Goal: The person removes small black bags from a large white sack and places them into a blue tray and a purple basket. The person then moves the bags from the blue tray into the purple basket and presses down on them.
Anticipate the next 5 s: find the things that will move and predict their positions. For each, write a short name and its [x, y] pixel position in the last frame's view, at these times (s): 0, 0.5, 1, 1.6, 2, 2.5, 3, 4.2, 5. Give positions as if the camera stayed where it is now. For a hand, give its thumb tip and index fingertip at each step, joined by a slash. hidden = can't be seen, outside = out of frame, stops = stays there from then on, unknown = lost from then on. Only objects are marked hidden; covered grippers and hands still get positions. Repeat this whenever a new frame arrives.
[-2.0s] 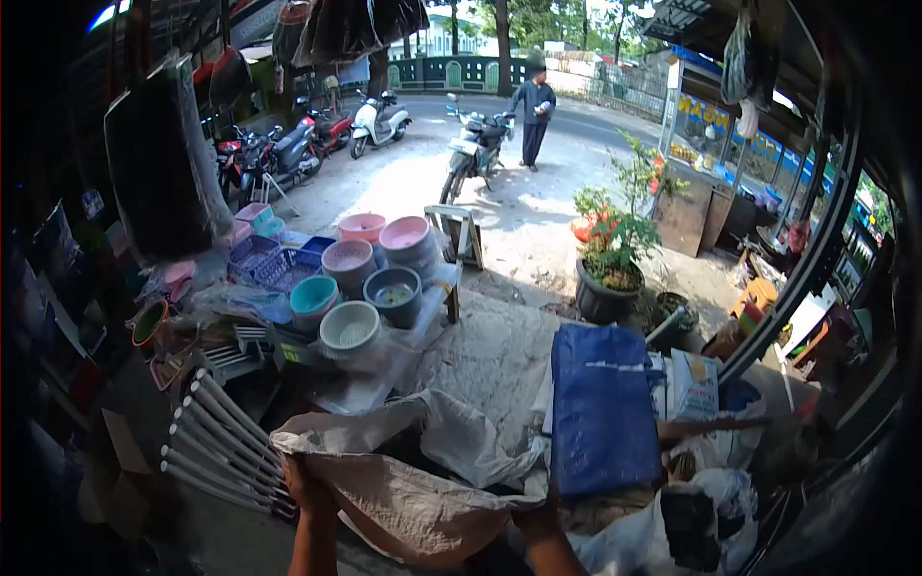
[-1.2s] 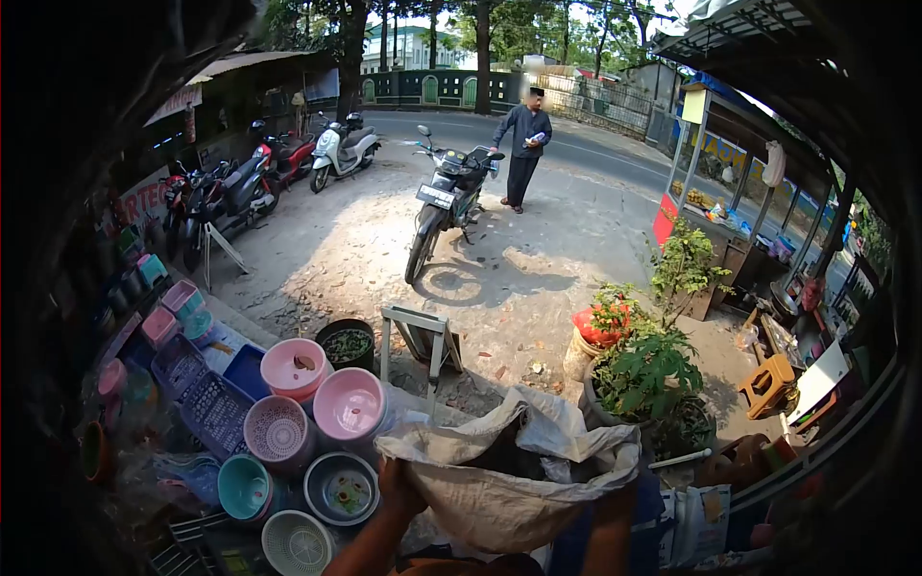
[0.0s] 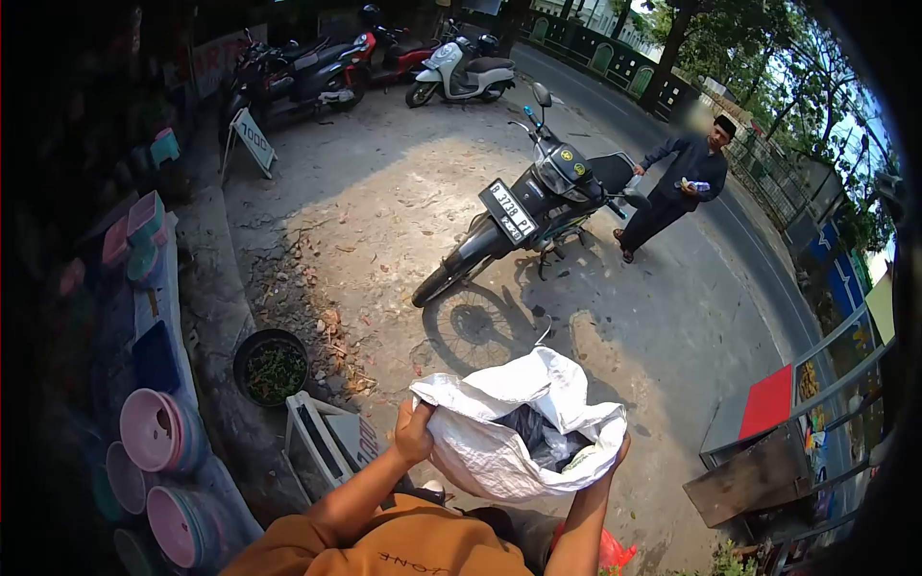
large white woven sack: [519, 429] [420, 270] [321, 243] [241, 210] [201, 208] [194, 248] [180, 252] stops
small black bag: hidden hidden hidden hidden hidden hidden hidden [158, 242] [138, 269]
left hand: [424, 399]/[443, 388] [354, 260]/[361, 255] [267, 245]/[278, 256] [196, 212]/[206, 217] [166, 210]/[170, 216] [167, 240]/[168, 238] [166, 253]/[159, 257] [149, 252]/[148, 260] [130, 280]/[140, 270]
right hand: [615, 421]/[602, 417] [478, 235]/[466, 235] [356, 198]/[345, 201] [265, 174]/[259, 176] [226, 178]/[222, 181] [207, 249]/[207, 254] [183, 247]/[189, 240] [157, 229]/[156, 227] [130, 258]/[124, 258]

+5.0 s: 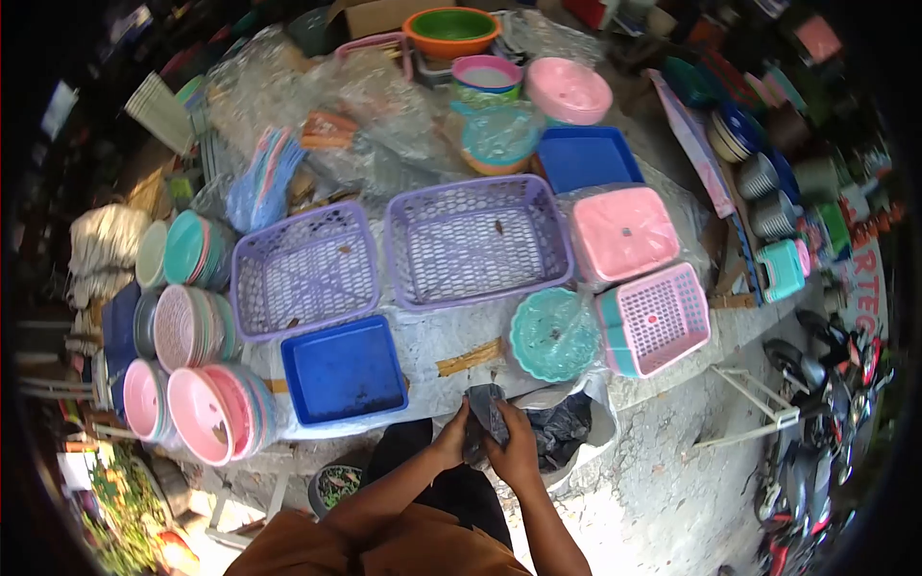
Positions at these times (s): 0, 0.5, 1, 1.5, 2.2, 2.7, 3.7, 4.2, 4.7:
small black bag: [486, 418] [306, 375] [295, 364] stops
small black bag: hidden hidden hidden hidden hidden [565, 430] [403, 393] [316, 355] [310, 360]
left hand: [462, 398]/[496, 406] [298, 393]/[309, 390] [297, 393]/[300, 388] [323, 404]/[317, 397] [524, 427]/[518, 418] [548, 431]/[545, 419] [375, 378]/[395, 374] [305, 391]/[311, 390] [306, 392]/[309, 386]
right hand: [486, 435]/[500, 405] [311, 389]/[308, 369] [290, 377]/[290, 349] [329, 398]/[336, 366] [566, 428]/[573, 413] [573, 449]/[589, 433] [383, 399]/[403, 365] [314, 364]/[315, 347] [300, 368]/[311, 341]

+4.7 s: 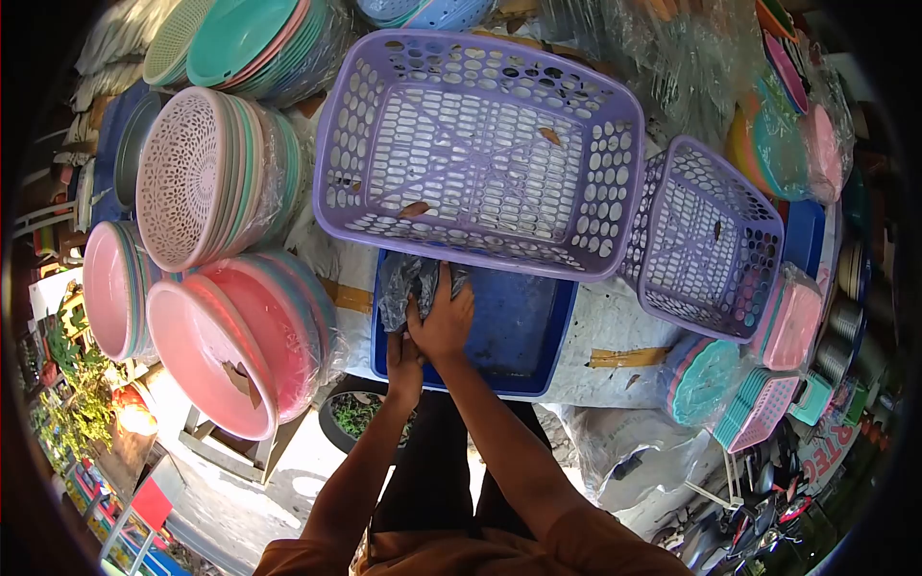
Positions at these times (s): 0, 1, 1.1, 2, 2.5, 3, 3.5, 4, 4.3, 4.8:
black bag in knotted clear plastic: hidden hidden hidden [654, 475] [659, 482] [664, 474] [684, 485] [700, 369] [683, 203] [660, 182]
left hand: [405, 334]/[409, 319] [621, 471]/[628, 453] [625, 466]/[631, 451] [673, 458]/[661, 455] [684, 470]/[677, 449] [682, 455]/[673, 440] [696, 458]/[695, 463] [667, 359]/[650, 328] [648, 291]/[625, 270] [646, 296]/[629, 275]
right hand: [412, 298]/[449, 263] [647, 456]/[663, 453] [646, 441]/[664, 437] [655, 500]/[661, 492] [662, 498]/[664, 489] [668, 495]/[677, 487] [697, 507]/[705, 498] [706, 389]/[724, 368] [687, 212]/[701, 191] [650, 200]/[682, 177]

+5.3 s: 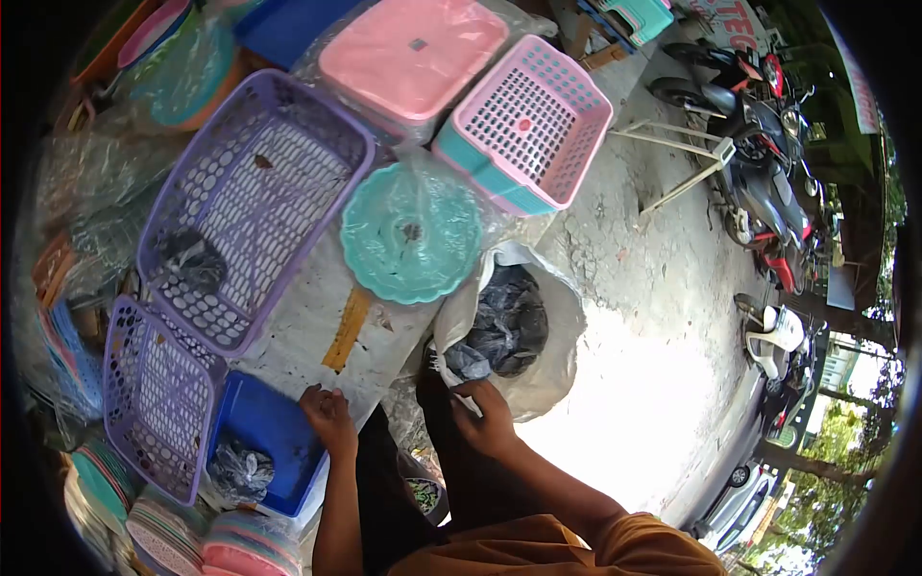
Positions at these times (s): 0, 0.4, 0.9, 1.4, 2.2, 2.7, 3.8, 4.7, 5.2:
small black bag: hidden hidden [529, 361] [512, 378] [265, 445] [240, 449] [250, 444] stops
left hand: [339, 392]/[316, 384] [460, 375]/[424, 352] [506, 364]/[486, 344] [485, 369]/[496, 356] [332, 473]/[323, 465] [338, 467]/[330, 458] [376, 449]/[354, 433] [479, 387]/[476, 368] [493, 343]/[488, 332]
right hand: [454, 403]/[455, 388] [504, 353]/[498, 331] [552, 376]/[556, 367] [534, 405]/[549, 385] [268, 457]/[243, 439] [233, 473]/[220, 436] [345, 440]/[338, 416] [517, 335]/[528, 316] [537, 369]/[547, 339]

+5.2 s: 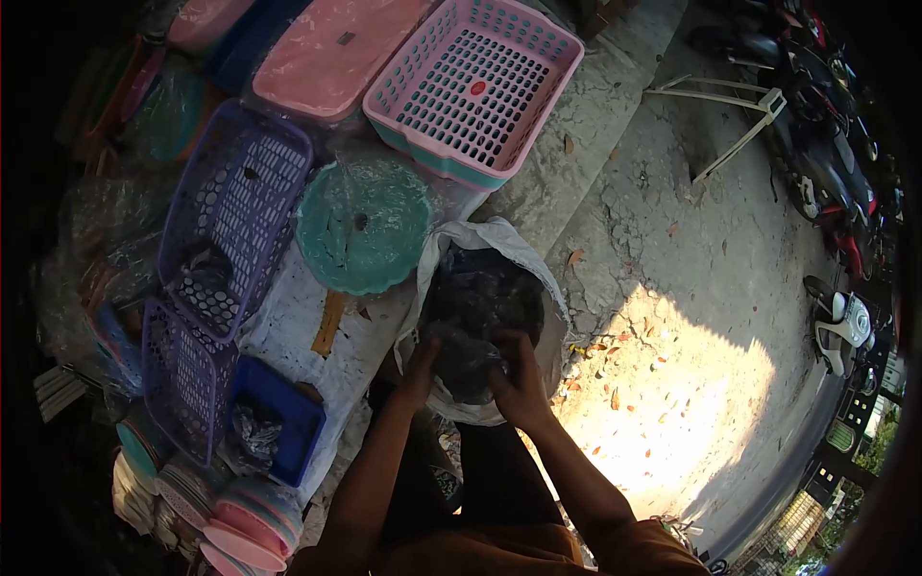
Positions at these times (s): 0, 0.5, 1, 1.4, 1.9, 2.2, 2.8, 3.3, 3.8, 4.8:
small black bag: [465, 360] [445, 377] [392, 395] [275, 405] [261, 410] [254, 412] [263, 407] stops
black bag in knotted clear plastic: hidden hidden hidden hidden hidden hidden hidden hidden [467, 345] [369, 369]
left hand: [438, 338]/[448, 324] [404, 347]/[450, 339] [356, 379]/[388, 363] [312, 441]/[291, 433] [345, 448]/[322, 430] [347, 449]/[323, 429] [370, 434]/[353, 414] [424, 377]/[404, 372] [422, 351]/[425, 329] [328, 361]/[367, 335]
right hand: [482, 371]/[496, 336] [426, 422]/[448, 384] [363, 420]/[347, 378] [267, 418]/[249, 396] [247, 433]/[233, 398] [246, 436]/[228, 401] [431, 391]/[425, 377] [458, 367]/[459, 345] [483, 388]/[478, 374] [343, 404]/[322, 364]

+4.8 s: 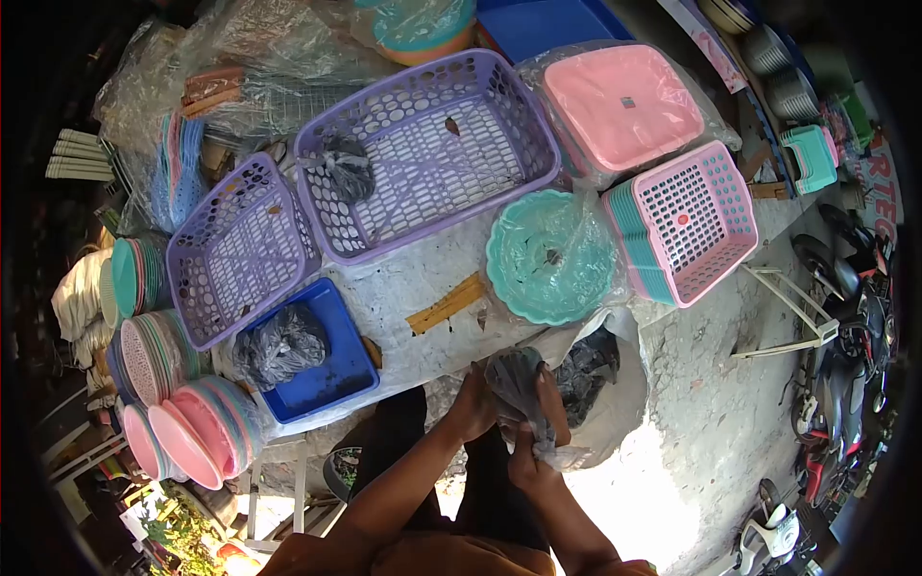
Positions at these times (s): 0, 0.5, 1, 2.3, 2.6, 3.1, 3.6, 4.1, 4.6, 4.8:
black bag in knotted clear plastic: [520, 389] [454, 344] [370, 149] [377, 156] stops
small black bag: hidden hidden hidden hidden hidden hidden [592, 420] [575, 426] [404, 378] [331, 342]
left hand: [471, 357]/[514, 354] [418, 327]/[456, 320] [342, 251]/[331, 250] [513, 393]/[508, 362] [518, 389]/[518, 359] [527, 396]/[527, 366] [563, 387]/[585, 386] [539, 383]/[572, 397] [377, 386]/[373, 378] [348, 390]/[334, 381]
right hand: [524, 417]/[538, 379] [435, 356]/[445, 314] [363, 160]/[364, 134] [552, 403]/[569, 394] [545, 403]/[554, 390] [535, 403]/[538, 389] [605, 452]/[623, 436] [567, 457]/[614, 428] [418, 398]/[422, 361] [340, 358]/[340, 322]

